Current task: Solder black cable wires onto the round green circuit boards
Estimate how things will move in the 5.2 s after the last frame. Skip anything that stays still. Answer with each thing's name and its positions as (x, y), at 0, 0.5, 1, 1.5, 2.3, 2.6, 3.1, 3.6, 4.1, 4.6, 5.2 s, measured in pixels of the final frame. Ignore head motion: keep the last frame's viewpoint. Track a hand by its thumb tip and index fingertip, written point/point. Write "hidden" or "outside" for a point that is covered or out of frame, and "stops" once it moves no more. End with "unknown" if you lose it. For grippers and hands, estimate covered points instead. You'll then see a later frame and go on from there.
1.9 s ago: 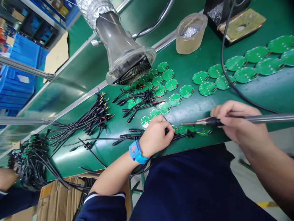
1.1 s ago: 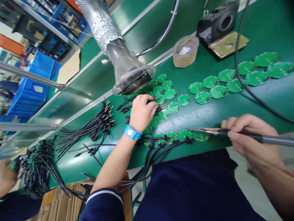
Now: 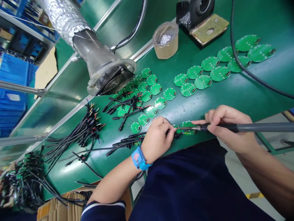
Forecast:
soldering iron with black grip: (232, 128) (232, 126) (230, 127) (237, 124) (274, 121) (272, 125) (260, 127) (262, 124) (258, 124) (256, 125) (262, 123)
short black cable with red lead: hidden hidden hidden hidden (133, 113) (156, 130) stops
left hand: (175, 129)/(175, 132) (175, 130)/(174, 133) (174, 130)/(173, 135) (175, 129)/(173, 134) (158, 113)/(161, 109) (191, 125)/(188, 126) (190, 124)/(187, 128) stops
right hand: (207, 128)/(215, 128) (209, 125)/(217, 126) (204, 126)/(212, 127) (215, 120)/(224, 122) (249, 118)/(263, 117) (240, 123)/(251, 123) (229, 125)/(236, 123) (232, 124)/(241, 120) (229, 125)/(237, 121) (228, 126)/(236, 121) (233, 124)/(241, 121)

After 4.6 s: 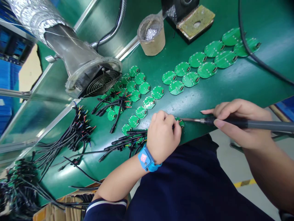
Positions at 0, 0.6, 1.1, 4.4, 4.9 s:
soldering iron with black grip: (239, 123) (245, 121) (260, 115) hidden hidden
bunch of long black cables: hidden hidden hidden (68, 138) (21, 146)
left hand: (177, 122)/(175, 127) (177, 122)/(175, 127) (177, 123)/(176, 127) (75, 121)/(75, 120) outside
right hand: (214, 125)/(220, 120) (218, 122)/(225, 119) (236, 112)/(245, 109) unknown

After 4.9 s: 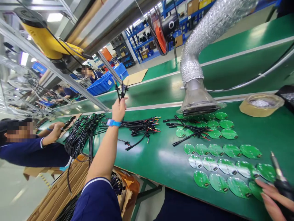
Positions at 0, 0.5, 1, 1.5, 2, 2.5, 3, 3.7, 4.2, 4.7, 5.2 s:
soldering iron with black grip: hidden outside outside outside outside outside outside (261, 202) (260, 204) (271, 212) outside
bunch of long black cables: (117, 110) (151, 144) (152, 142) (156, 142) stops
left hand: (123, 100)/(127, 100) (180, 156)/(179, 145) (201, 162)/(201, 161) (197, 177)/(197, 180) (198, 177)/(197, 180) (199, 177)/(196, 179) (199, 177)/(195, 180) (197, 177)/(198, 180) (199, 178)/(198, 179) (200, 179)/(197, 179) (196, 182)/(202, 182)

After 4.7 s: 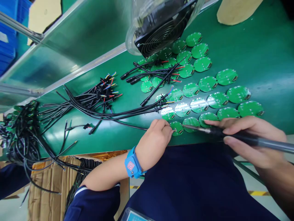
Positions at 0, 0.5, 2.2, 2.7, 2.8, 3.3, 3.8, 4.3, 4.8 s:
soldering iron with black grip: (241, 138) (238, 150) hidden (241, 131) (245, 136) (274, 177) (263, 177) (248, 179) (255, 178)
left hand: (174, 133)/(172, 132) (171, 137)/(176, 134) (128, 113)/(132, 105) (70, 83)/(70, 82) (49, 79)/(40, 76) (188, 132)/(186, 134) stops
right hand: (224, 139)/(227, 135) (212, 147)/(215, 144) unknown

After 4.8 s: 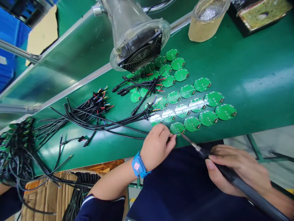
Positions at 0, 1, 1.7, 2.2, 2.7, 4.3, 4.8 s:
soldering iron with black grip: (230, 175) (229, 169) (233, 169) (249, 162) (261, 170) (255, 171) (247, 172)
long black cable with coloured leads: hidden hidden hidden hidden (111, 123) (133, 125) (134, 126)
left hand: (175, 137)/(173, 138) (174, 133)/(174, 135) (174, 132)/(174, 135) (158, 118)/(156, 114) (154, 101)/(153, 101) (192, 132)/(190, 135) (191, 129)/(189, 134)
right hand: (208, 158)/(209, 162) (206, 152)/(210, 152) (208, 154)/(209, 155) (228, 153)/(230, 157) (235, 154)/(236, 151) (227, 153)/(232, 159) (220, 152)/(225, 155)

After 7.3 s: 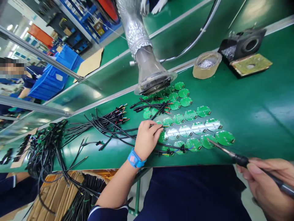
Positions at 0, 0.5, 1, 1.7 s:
soldering iron with black grip: hidden hidden (291, 189) (281, 198)
long black cable with coloured leads: (126, 130) (110, 131) (153, 140) (156, 138)
left hand: (163, 129)/(163, 125) (164, 121)/(163, 122) (208, 151)/(206, 151) (206, 145)/(206, 149)

